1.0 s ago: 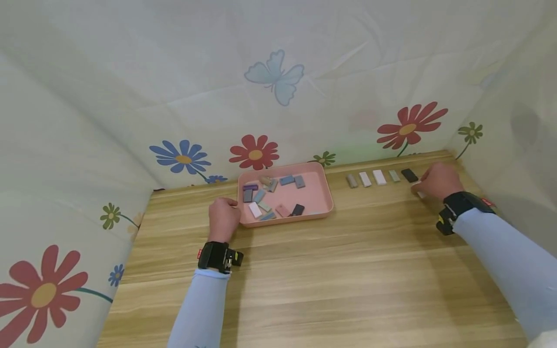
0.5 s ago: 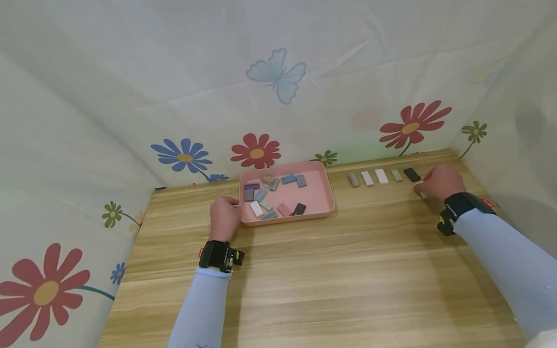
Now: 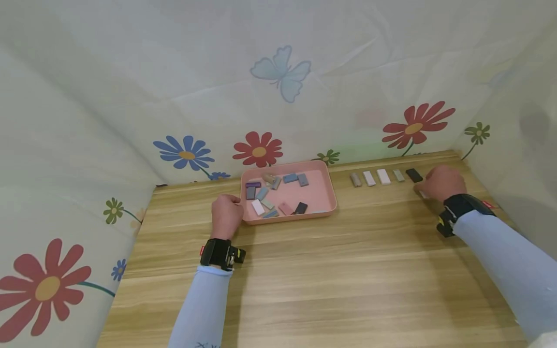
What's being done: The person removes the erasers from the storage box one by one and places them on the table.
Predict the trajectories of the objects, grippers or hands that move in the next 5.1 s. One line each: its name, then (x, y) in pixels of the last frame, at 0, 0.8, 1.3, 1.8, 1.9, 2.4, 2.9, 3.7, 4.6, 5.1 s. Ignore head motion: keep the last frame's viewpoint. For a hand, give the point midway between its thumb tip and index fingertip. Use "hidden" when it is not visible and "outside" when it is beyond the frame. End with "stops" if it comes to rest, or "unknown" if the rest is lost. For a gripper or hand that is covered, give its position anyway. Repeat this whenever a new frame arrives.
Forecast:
gray eraser: (303, 180) (303, 180) (303, 180) (300, 178) (301, 178) (301, 180) (302, 188) (369, 167) (404, 184) (403, 186)
right hand: (420, 187) (318, 165) (300, 176) (302, 184) (303, 185) (303, 189) (307, 196) (368, 169) (402, 185) (402, 187)

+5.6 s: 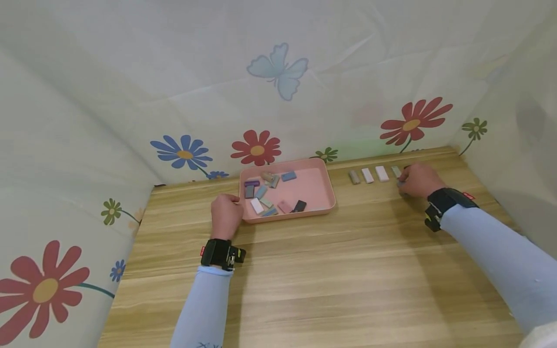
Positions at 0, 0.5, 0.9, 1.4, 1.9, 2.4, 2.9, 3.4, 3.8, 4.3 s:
black eraser: (300, 206) (300, 206) (300, 206) (300, 206) (295, 205) (294, 202) (304, 199) (319, 180) (366, 159) (385, 176)
right hand: (399, 185) (396, 175) (342, 171) (298, 197) (294, 202) (297, 203) (304, 202) (318, 183) (363, 163) (384, 178)

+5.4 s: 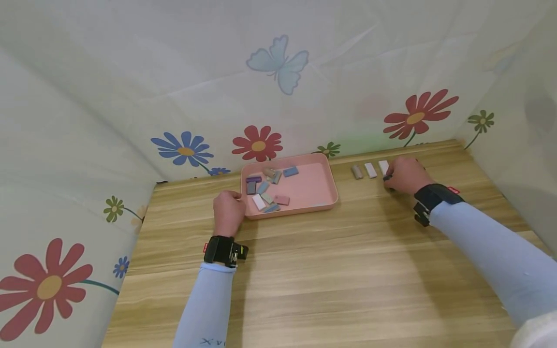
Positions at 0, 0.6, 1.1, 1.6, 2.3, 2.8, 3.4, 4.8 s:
pink eraser: (282, 200) (282, 200) (282, 200) (282, 200) (282, 200) (282, 200) (276, 196) (347, 164)
right hand: (387, 181) (390, 181) (389, 181) (361, 168) (296, 186) (287, 195) (279, 198) (347, 164)

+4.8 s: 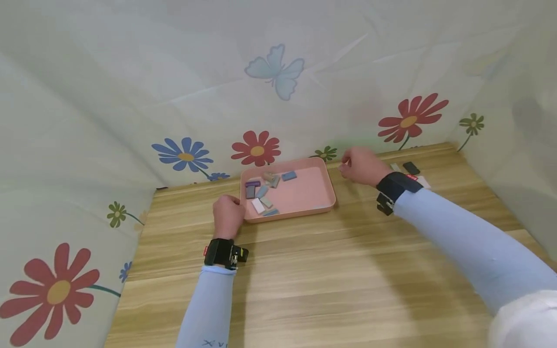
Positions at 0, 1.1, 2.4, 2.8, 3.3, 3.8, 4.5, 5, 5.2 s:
pink eraser: (344, 166) (372, 187) hidden hidden (375, 189) stops
blue eraser: (289, 176) (289, 176) (289, 176) (289, 176) (289, 176) (286, 180) (294, 194) (306, 186) (324, 168)
right hand: (343, 167) (377, 187) (358, 177) (310, 176) (287, 179) (285, 182) (297, 195) (307, 188) (324, 170)

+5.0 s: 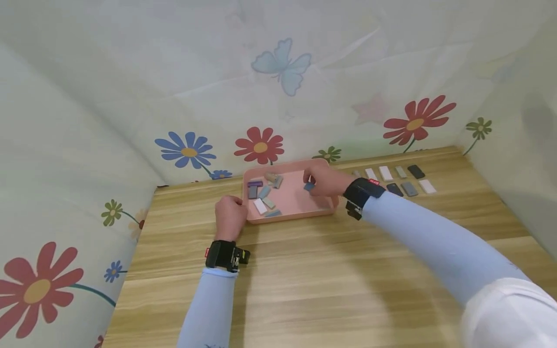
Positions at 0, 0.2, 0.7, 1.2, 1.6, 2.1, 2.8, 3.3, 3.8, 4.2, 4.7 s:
blue eraser: (309, 186) (328, 167) (366, 172) (362, 186) (362, 188) (362, 187) (364, 196) hidden hidden hidden hidden
white eraser: (260, 206) (260, 206) (260, 206) (260, 206) (260, 206) (260, 206) (260, 206) (260, 206) (264, 200) (268, 195) (271, 193)
pink storage tray: (290, 191) (290, 191) (290, 191) (290, 191) (290, 191) (290, 191) (290, 191) (290, 191) (290, 191) (298, 187) (301, 187)
left hand: (250, 204) (250, 205) (250, 205) (250, 206) (249, 205) (249, 204) (251, 202) (257, 192) (269, 200) (277, 202) (280, 202)
right hand: (310, 187) (328, 170) (366, 173) (363, 188) (364, 189) (365, 191) (360, 179) (345, 184) (343, 191) (351, 191) (353, 190)

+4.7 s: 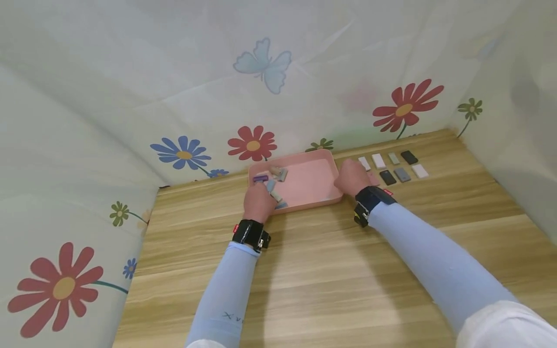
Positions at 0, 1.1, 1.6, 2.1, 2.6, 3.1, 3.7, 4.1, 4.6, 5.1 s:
white eraser: (266, 189) (239, 188) (239, 189) stops
pale green eraser: (277, 196) (277, 196) (277, 196) (277, 196) (277, 196) (280, 191) (274, 192) (267, 193) (223, 176) (218, 186)
left hand: (275, 197) (244, 191) (245, 193) (267, 171) (286, 196) (286, 198) (278, 196) (275, 195) (233, 180) (231, 190)

